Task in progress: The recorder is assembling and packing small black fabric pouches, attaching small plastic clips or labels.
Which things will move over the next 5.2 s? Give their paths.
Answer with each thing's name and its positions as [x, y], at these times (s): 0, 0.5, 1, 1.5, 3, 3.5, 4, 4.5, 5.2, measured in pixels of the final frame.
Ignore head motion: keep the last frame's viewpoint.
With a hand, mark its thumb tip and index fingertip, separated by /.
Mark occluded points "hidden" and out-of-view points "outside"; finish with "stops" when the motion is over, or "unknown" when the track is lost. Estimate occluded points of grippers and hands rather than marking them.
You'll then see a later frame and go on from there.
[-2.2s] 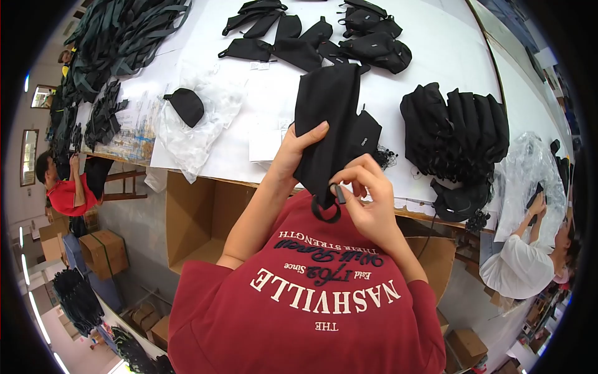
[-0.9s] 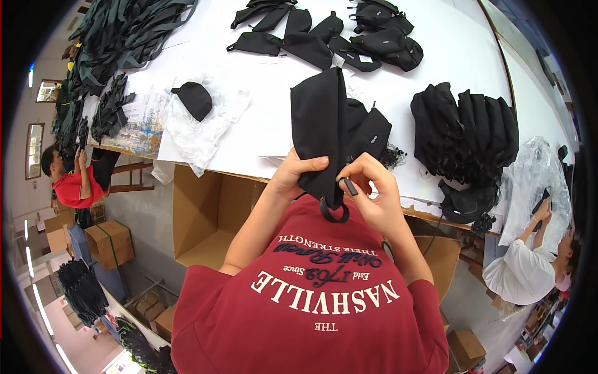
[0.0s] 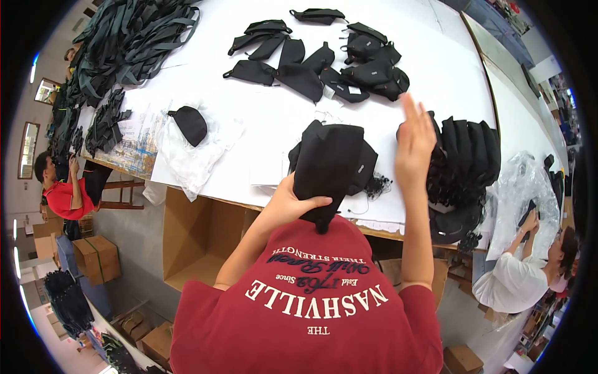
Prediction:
black fabric zip pouch with loop: [327, 168] [327, 154] [336, 180] [349, 154] [338, 160] [341, 160] [345, 161] [333, 163] [337, 165]
left hand: [329, 203]/[328, 180] [326, 182]/[322, 165] [310, 161]/[308, 136] [349, 202]/[362, 158] [344, 203]/[353, 189] [346, 213]/[355, 199] [350, 213]/[350, 197] [324, 197]/[323, 190] [337, 202]/[334, 194]
right hand: [391, 127]/[392, 103] [364, 153]/[377, 125] [361, 190]/[366, 159] [367, 196]/[398, 180] [343, 201]/[378, 183] [342, 206]/[379, 190] [344, 208]/[376, 192] [328, 202]/[340, 193] [339, 205]/[359, 197]

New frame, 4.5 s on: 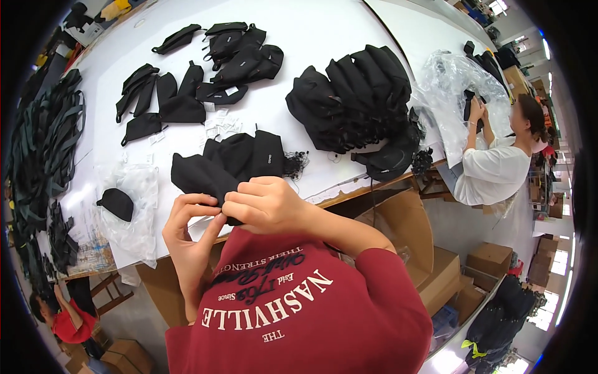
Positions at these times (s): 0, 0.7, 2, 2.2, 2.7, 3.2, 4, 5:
black fabric zip pouch with loop: [213, 183] [216, 183] [221, 203] [234, 228] [231, 238] [232, 234] [231, 231] [240, 239]
left hand: [222, 217]/[216, 213] [234, 216]/[226, 211] [228, 225]/[224, 221] [229, 238]/[225, 234] [244, 247]/[227, 226] [233, 240]/[221, 226] [225, 234]/[217, 227] [231, 242]/[231, 241]
right hand: [234, 217]/[231, 206] [244, 214]/[246, 202] [245, 220]/[238, 205] [255, 232]/[241, 212] [255, 230]/[242, 212] [251, 240]/[238, 213] [249, 223]/[237, 216] [257, 230]/[242, 224]

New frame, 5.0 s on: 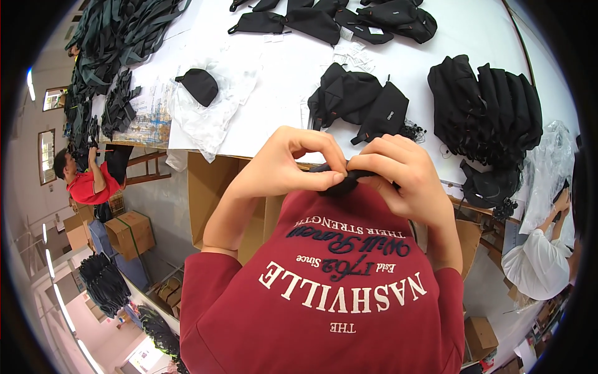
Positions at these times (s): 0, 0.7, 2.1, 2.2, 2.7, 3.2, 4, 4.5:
black fabric zip pouch with loop: [347, 181] [356, 146] [361, 160] [358, 160] [353, 170] [356, 164] [348, 161] [347, 98]
left hand: [336, 179]/[336, 178] [335, 150]/[339, 138] [355, 169]/[357, 150] [352, 170]/[355, 141] [343, 207]/[361, 158] [344, 191]/[342, 180] [326, 151]/[333, 142] [368, 162]/[382, 131]
right hand: [367, 181]/[359, 167] [382, 145]/[383, 128] [373, 166]/[378, 147] [373, 166]/[380, 144] [394, 169]/[388, 139] [386, 171]/[379, 144] [382, 124]/[383, 131] [396, 114]/[399, 102]

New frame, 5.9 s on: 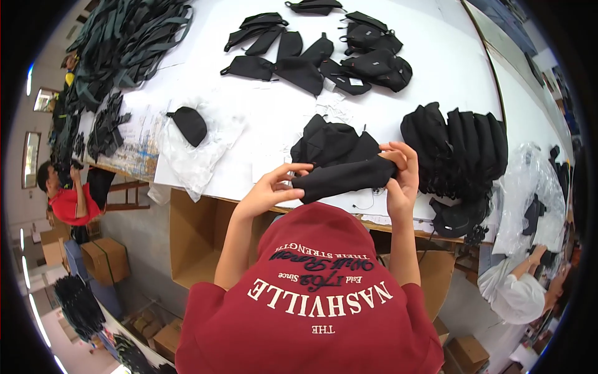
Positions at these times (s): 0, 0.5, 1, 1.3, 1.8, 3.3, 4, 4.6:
black fabric zip pouch with loop: [343, 178] [349, 198] [344, 189] [345, 192] [345, 190] [339, 199] stops
left hand: [302, 196]/[309, 168] [310, 230]/[327, 181] [314, 224]/[327, 187] [311, 223]/[325, 188] [339, 201]/[342, 179] [330, 207]/[334, 201] [326, 204]/[331, 199] [324, 200]/[328, 196]
right hand: [384, 180]/[391, 143] [391, 188]/[384, 144] [364, 190]/[368, 143] [378, 192]/[368, 153] [362, 200]/[364, 179] [355, 209]/[357, 193] [349, 207]/[352, 194] [349, 206]/[353, 193]

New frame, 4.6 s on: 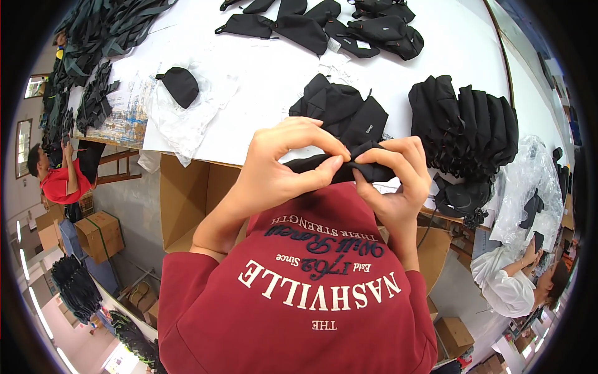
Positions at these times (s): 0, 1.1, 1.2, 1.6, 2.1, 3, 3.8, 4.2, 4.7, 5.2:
black fabric zip pouch with loop: [344, 166] [339, 169] [338, 166] [338, 163] [339, 161] [343, 170] [333, 131] [342, 125] [336, 126] [326, 160]
left hand: [331, 163]/[336, 159] [323, 167]/[329, 164] [322, 166]/[330, 163] [324, 165]/[324, 143] [331, 176]/[350, 144] [307, 181]/[318, 145] [292, 137]/[306, 121] [326, 151]/[319, 118] [349, 181]/[351, 158] [337, 179]/[332, 165]
right hand: [358, 172]/[365, 158] [354, 182]/[361, 164] [354, 183]/[362, 162] [354, 182]/[378, 153] [357, 181]/[399, 152] [387, 191]/[423, 149] [375, 167]/[389, 131] [353, 172]/[381, 151] [343, 178]/[378, 167] [358, 181]/[358, 145]

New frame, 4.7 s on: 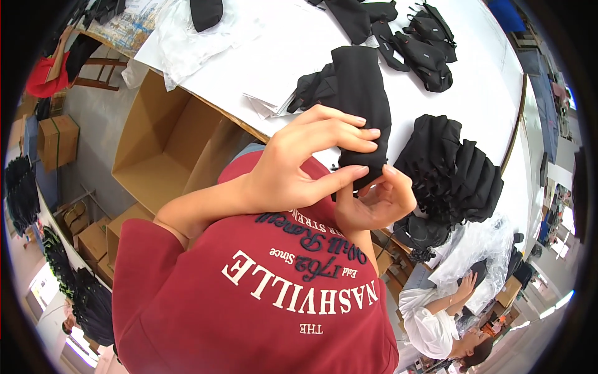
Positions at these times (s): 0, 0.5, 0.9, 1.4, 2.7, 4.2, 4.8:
black fabric zip pouch with loop: [362, 112] [338, 140] [343, 156] [339, 198] [332, 209] [329, 199] [327, 201]
left hand: [349, 170]/[365, 150] [339, 164]/[344, 147] [334, 160]/[339, 148] [323, 178]/[328, 174] [316, 192]/[322, 188] stops
right hand: [340, 165]/[387, 170] [361, 174]/[378, 141] [360, 161]/[366, 153] [357, 176]/[361, 174] unknown

